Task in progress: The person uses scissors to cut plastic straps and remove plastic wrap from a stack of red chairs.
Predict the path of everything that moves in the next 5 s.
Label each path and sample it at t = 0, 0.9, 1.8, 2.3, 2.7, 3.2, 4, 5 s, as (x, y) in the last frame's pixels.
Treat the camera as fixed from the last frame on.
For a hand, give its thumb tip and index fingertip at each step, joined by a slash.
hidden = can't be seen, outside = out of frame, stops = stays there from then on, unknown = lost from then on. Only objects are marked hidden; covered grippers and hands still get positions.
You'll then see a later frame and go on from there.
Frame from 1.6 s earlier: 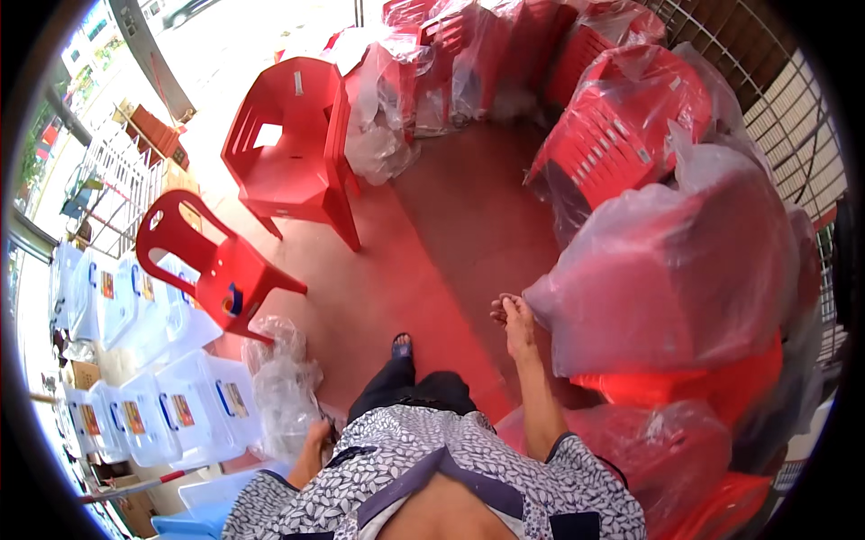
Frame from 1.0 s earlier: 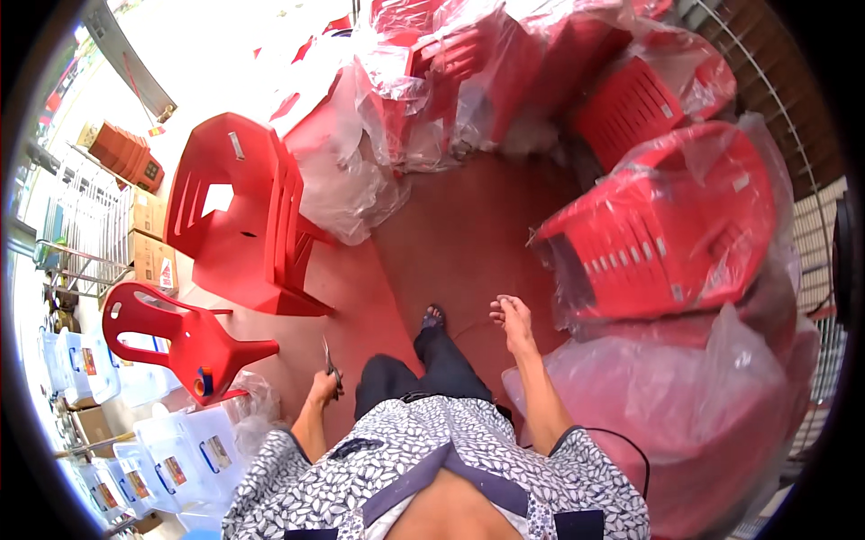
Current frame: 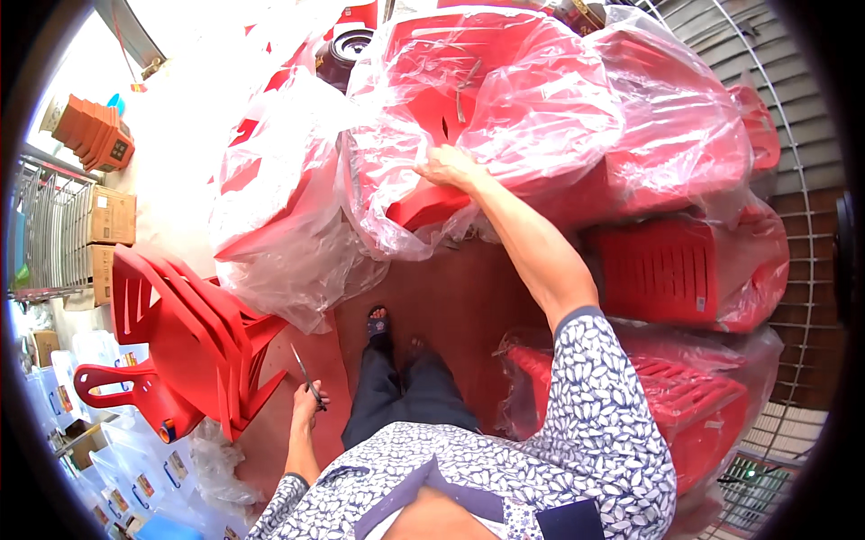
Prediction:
black-handled scissors: (309, 382) (332, 393) (337, 384) (328, 356) (346, 322) (364, 293) (373, 285) (376, 288)
clear plastic chair cover: (480, 128) (484, 127) (519, 116) (517, 167) (517, 167) (517, 167) (407, 253) (384, 244)
left hand: (318, 382)/(320, 385) (340, 390)/(341, 395) (346, 382)/(348, 387) (339, 359)/(338, 362) (352, 323)/(349, 326) (365, 298)/(358, 298) (377, 289)/(372, 286) (382, 295)/(380, 293)
right hand: (415, 163)/(430, 162) (281, 167)/(269, 137) (560, 126)/(554, 111) (569, 251)/(583, 223) (440, 303)/(434, 295) (384, 261)/(389, 263) (388, 250)/(382, 245) (376, 243)/(377, 247)

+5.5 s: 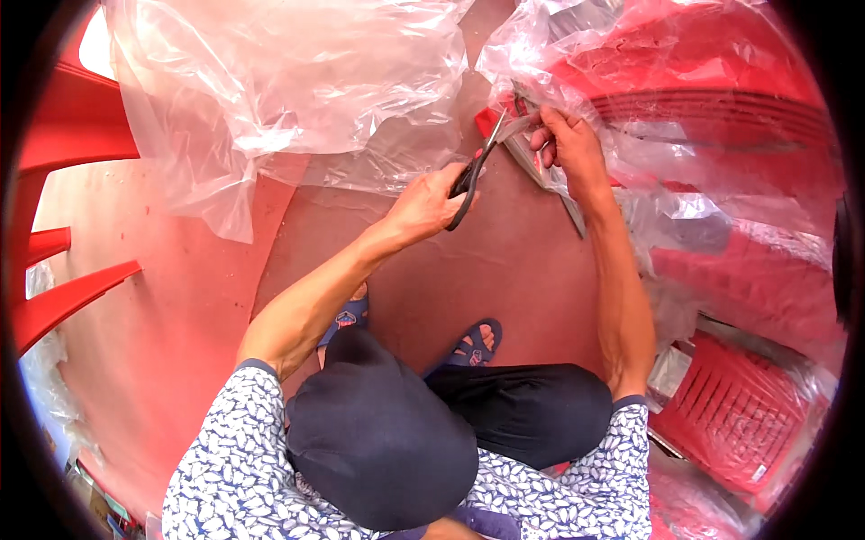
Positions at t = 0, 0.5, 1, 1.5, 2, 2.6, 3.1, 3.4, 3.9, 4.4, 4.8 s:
black-handled scissors: (476, 167) (493, 153) (488, 159) (434, 158) (470, 166) (479, 165) (477, 165) (454, 175) (407, 242) (401, 248) (401, 248)
clear plastic chair cover: (601, 101) (601, 101) (601, 101) (601, 101) (601, 101) (601, 101) (601, 101) (601, 101) (566, 122) (572, 114) (593, 121)
gray plastic tie strap: (516, 124) (513, 121) (509, 122) (492, 123) (484, 129) (487, 126) (486, 125) (473, 136) (475, 124) (477, 110) (450, 98)
left hand: (476, 195)/(468, 186) (484, 178)/(478, 153) (481, 175)/(476, 159) (438, 193)/(433, 171) (459, 189)/(446, 182) (487, 177)/(483, 180) (484, 179)/(474, 184) (454, 199)/(441, 199) (396, 266)/(390, 239) (489, 110)/(490, 98) (442, 105)/(446, 113)
right hand: (545, 105)/(530, 120) (541, 112)/(527, 129) (530, 118)/(517, 134) (473, 148)/(481, 157) (458, 156)/(458, 142) (454, 164)/(456, 149) (457, 173)/(455, 164) (456, 163)/(452, 158) (542, 142)/(537, 139) (552, 141)/(548, 141) (567, 140)/(560, 135)

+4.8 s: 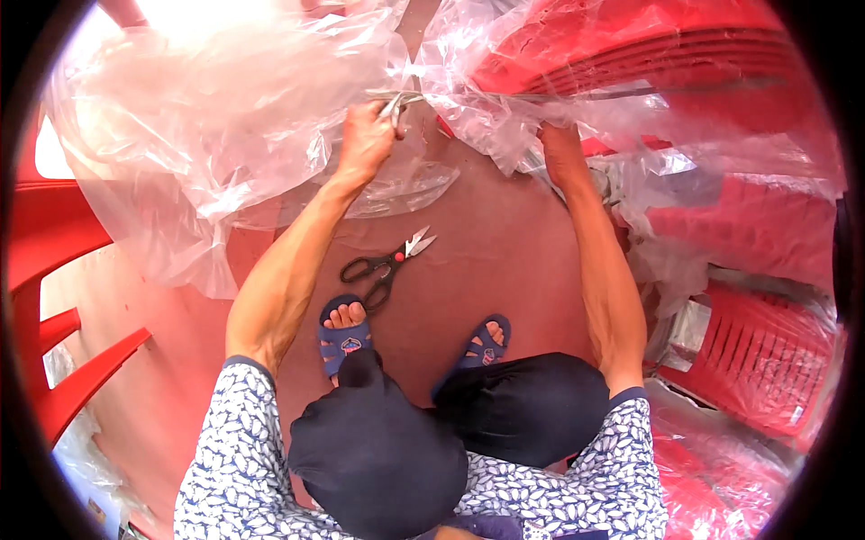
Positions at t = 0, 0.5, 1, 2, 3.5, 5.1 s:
clear plastic chair cover: (547, 94) (572, 90) (596, 76) (573, 101) (589, 110) (558, 118)
gray plastic tie strap: (401, 103) (428, 106) (459, 110) hidden hidden hidden
left hand: (395, 112)/(402, 118) (407, 116)/(414, 126) (468, 114)/(476, 114) (456, 99)/(462, 107) (453, 114)/(449, 101) (419, 132)/(418, 130)
right hand: (532, 118)/(525, 114) (631, 99)/(614, 77) (649, 89)/(624, 65) (510, 121)/(501, 123) (476, 130)/(467, 125) (480, 126)/(473, 117)

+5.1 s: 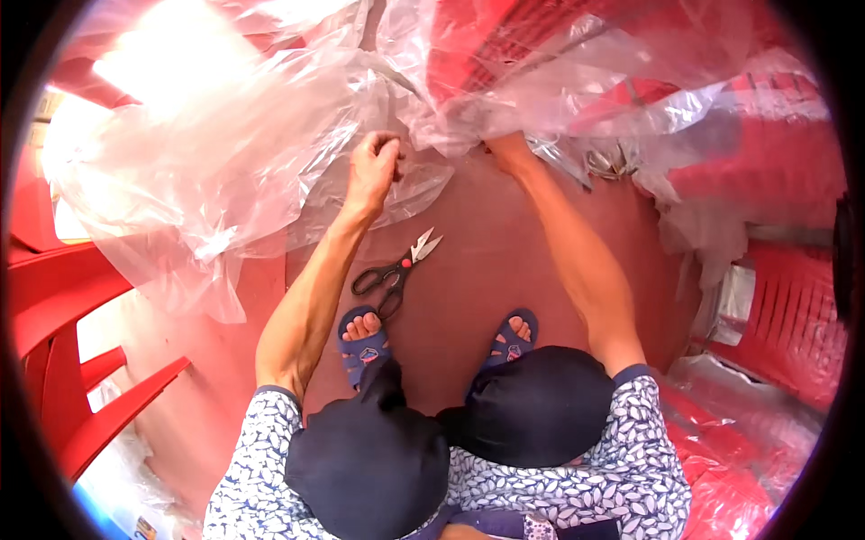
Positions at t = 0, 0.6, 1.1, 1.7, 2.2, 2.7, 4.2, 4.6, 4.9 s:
clear plastic chair cover: (514, 94) (482, 95) stops
gray plastic tie strap: hidden (392, 85) (417, 102) (416, 104) (411, 114) (413, 115) (418, 114) stops
left hand: (396, 142)/(398, 140) (405, 114)/(404, 106) (476, 154)/(471, 143) (410, 107)/(418, 108) (399, 121)/(402, 125) (396, 127)/(402, 131) (414, 112)/(422, 111) (427, 111)/(432, 111) (425, 112)/(424, 109)
right hand: (457, 121)/(451, 114) (474, 117)/(467, 112) (474, 121)/(464, 118) (482, 119)/(471, 119) (449, 184)/(443, 190) (416, 121)/(416, 102) (430, 120)/(423, 110) stops

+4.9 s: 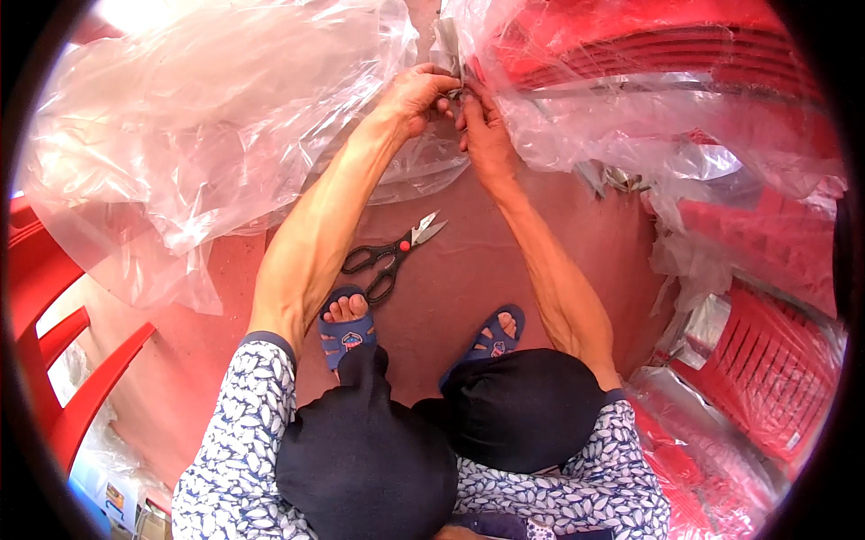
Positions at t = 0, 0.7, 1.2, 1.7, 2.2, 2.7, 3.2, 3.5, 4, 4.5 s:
gray plastic tie strap: (457, 84) (453, 89) (459, 81) (478, 186) (533, 198) (575, 210) (562, 209) (557, 234) (544, 219) (587, 164)
tangled bundle of gray straps: (623, 178) (623, 178) (623, 178) (623, 178) (623, 178) (623, 178) (623, 178) (606, 176) (582, 215) (613, 165)
left hand: (458, 80)/(456, 77) (455, 86)/(458, 91) (453, 79)/(439, 83) (400, 64)/(389, 65) (498, 248)/(489, 262) (516, 250)/(516, 238) (538, 210)/(536, 205) (536, 230)/(534, 226) (552, 210)/(548, 206) (567, 212)/(567, 202)
right hand: (465, 96)/(461, 81) (460, 107)/(463, 90) (467, 109)/(471, 100) (462, 220)/(463, 216) (539, 224)/(523, 227) (591, 205)/(585, 212) (600, 160)/(632, 143) (593, 180)/(608, 163) (561, 223)/(559, 211) (599, 156)/(595, 155)

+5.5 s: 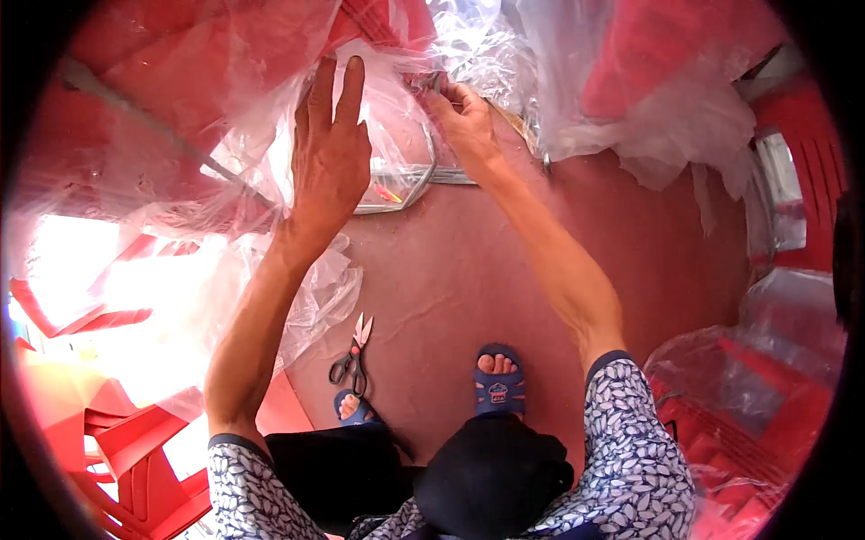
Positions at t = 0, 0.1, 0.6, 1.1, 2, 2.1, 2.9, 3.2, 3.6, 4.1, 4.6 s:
black-handled scissors: (353, 356) (353, 356) (353, 356) (350, 359) (354, 357) (369, 353) (429, 184) (422, 184) (420, 177) (413, 171) (414, 168)
clear plastic chair cover: (291, 121) (291, 120) (295, 139) (295, 139) (314, 141) (319, 144) (331, 163) (334, 170) (335, 170) (343, 179) (349, 180)
gray plastic tie strap: (432, 84) (434, 81) (449, 91) (436, 85) (427, 91) (432, 95) (434, 117) (435, 121) (436, 122) (438, 127) (456, 119)
left hand: (363, 126)/(358, 63) (362, 122)/(352, 59) (367, 321)/(367, 306) (348, 375)/(338, 358) (358, 373)/(352, 354) (373, 368)/(371, 348) (441, 211)/(425, 197) (431, 212)/(415, 196) (422, 200)/(412, 187) (409, 198)/(403, 183) (399, 200)/(394, 179)
right hand: (431, 93)/(432, 95) (434, 95)/(435, 97) (454, 101)/(458, 100) (455, 75)/(449, 75) (423, 67)/(419, 78) (428, 72)/(424, 82) (426, 76)/(420, 90) (427, 79)/(422, 93) (434, 84)/(426, 95) (439, 88)/(430, 98) (462, 112)/(450, 111)

